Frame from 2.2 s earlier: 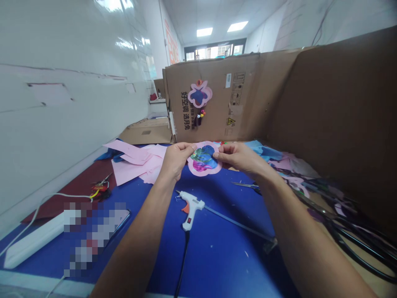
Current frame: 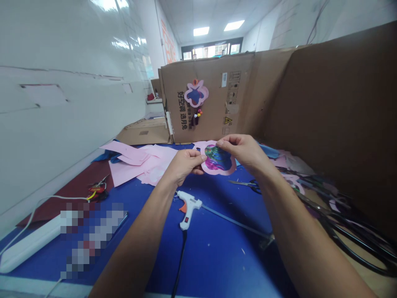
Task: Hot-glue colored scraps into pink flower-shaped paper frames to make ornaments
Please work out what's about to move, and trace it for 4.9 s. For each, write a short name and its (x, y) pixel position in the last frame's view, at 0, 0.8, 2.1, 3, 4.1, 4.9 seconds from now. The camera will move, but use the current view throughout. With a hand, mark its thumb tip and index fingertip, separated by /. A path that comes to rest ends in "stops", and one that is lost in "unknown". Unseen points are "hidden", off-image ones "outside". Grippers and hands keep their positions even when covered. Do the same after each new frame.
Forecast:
pink paper flower frame with colorful insert: (218, 158) (217, 159) (209, 167) (207, 164) (207, 166) (204, 168)
left hand: (213, 157)/(206, 163) (214, 156)/(207, 162) (210, 153)/(204, 154) (206, 152)/(200, 155) (205, 151)/(200, 154) (209, 152)/(202, 155)
right hand: (214, 143)/(217, 148) (214, 144)/(216, 149) (201, 152)/(207, 157) (212, 142)/(218, 150) (206, 151)/(216, 157) (204, 153)/(214, 159)

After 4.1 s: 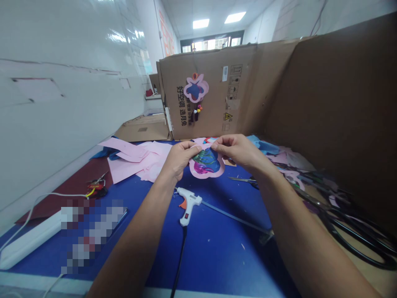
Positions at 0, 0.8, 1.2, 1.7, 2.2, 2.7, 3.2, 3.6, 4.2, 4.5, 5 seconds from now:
pink paper flower frame with colorful insert: (207, 162) (203, 164) (200, 162) (187, 159) (174, 168) (178, 182) (179, 196) (177, 197) (178, 198) (178, 197) (182, 195)
white hot glue gun with orange trigger: (190, 199) (190, 199) (190, 199) (190, 199) (190, 199) (225, 205) (228, 209) stops
left hand: (205, 147)/(200, 150) (209, 148)/(202, 151) (204, 149)/(198, 150) (190, 145)/(185, 148) (177, 155)/(172, 157) (183, 170)/(179, 171) (188, 183)/(184, 183) (187, 184)/(183, 184) (187, 185)/(184, 184) (187, 185)/(185, 185) (182, 179)/(184, 177)
right hand: (206, 147)/(216, 153) (203, 149)/(214, 155) (209, 141)/(213, 148) (207, 174)/(206, 177) (194, 219)/(188, 225) (231, 228)/(221, 234) (198, 187)/(199, 186) (183, 191)/(192, 191) (187, 190)/(193, 192) (187, 191)/(193, 191) (192, 187)/(195, 190)

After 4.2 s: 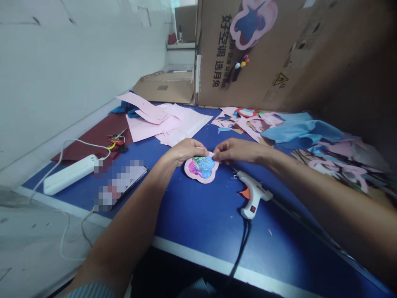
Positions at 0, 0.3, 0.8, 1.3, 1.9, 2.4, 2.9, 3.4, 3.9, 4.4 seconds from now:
left hand: (211, 156)/(208, 154) (209, 155)/(208, 156) (204, 148)/(206, 147) (206, 169)/(215, 165) (211, 175)/(219, 167) (211, 176)/(219, 169) (210, 176)/(218, 169) (211, 176)/(218, 167) (211, 176)/(217, 167) (207, 171)/(210, 161)
right hand: (211, 161)/(217, 164) (210, 162)/(217, 163) (213, 158)/(217, 162) (214, 159)/(215, 164) (214, 159)/(215, 163) (222, 154)/(221, 157) (219, 153)/(213, 152) (229, 158)/(215, 160) stops

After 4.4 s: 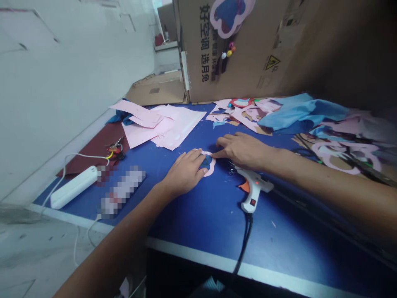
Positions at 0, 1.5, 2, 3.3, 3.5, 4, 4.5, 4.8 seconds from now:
left hand: (205, 169)/(208, 158) (211, 173)/(216, 164) (210, 171)/(214, 162) (211, 172)/(218, 162) (212, 172)/(219, 164) (212, 173)/(217, 163) stops
right hand: (225, 153)/(212, 158) (217, 147)/(210, 138) (216, 148)/(209, 139) (213, 148)/(210, 139) (213, 147)/(208, 139) (211, 146)/(207, 138) (237, 162)/(231, 158) (249, 193)/(254, 191)

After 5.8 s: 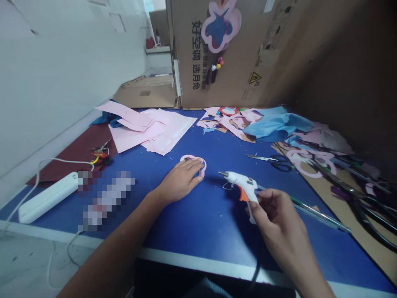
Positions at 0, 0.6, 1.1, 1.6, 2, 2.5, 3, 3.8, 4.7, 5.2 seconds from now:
white hot glue gun with orange trigger: (245, 185) (261, 178) (228, 158) (222, 158) (220, 158) (220, 157) (222, 158) (221, 157) (223, 160) (224, 161)
right hand: (249, 200)/(259, 196) (259, 184)/(246, 189) (225, 165)/(224, 171) (220, 163)/(222, 169) (218, 164)/(220, 169) (218, 165)/(223, 170) (220, 166)/(224, 172) (219, 164)/(223, 169) (221, 168)/(225, 173) (220, 168)/(223, 172)

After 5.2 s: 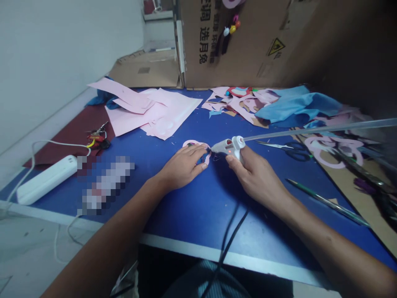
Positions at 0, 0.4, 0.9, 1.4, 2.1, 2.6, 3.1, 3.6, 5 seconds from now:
white hot glue gun with orange trigger: (230, 147) (236, 145) (242, 137) (228, 134) (225, 130) (224, 131) (228, 134) (233, 136) (242, 134)
right hand: (226, 154)/(228, 159) (231, 152)/(234, 162) (235, 144)/(235, 154) (213, 150)/(220, 142) (210, 145)/(218, 139) (210, 146)/(217, 140) (211, 149)/(220, 144) (216, 150)/(225, 144) (223, 145)/(231, 140)

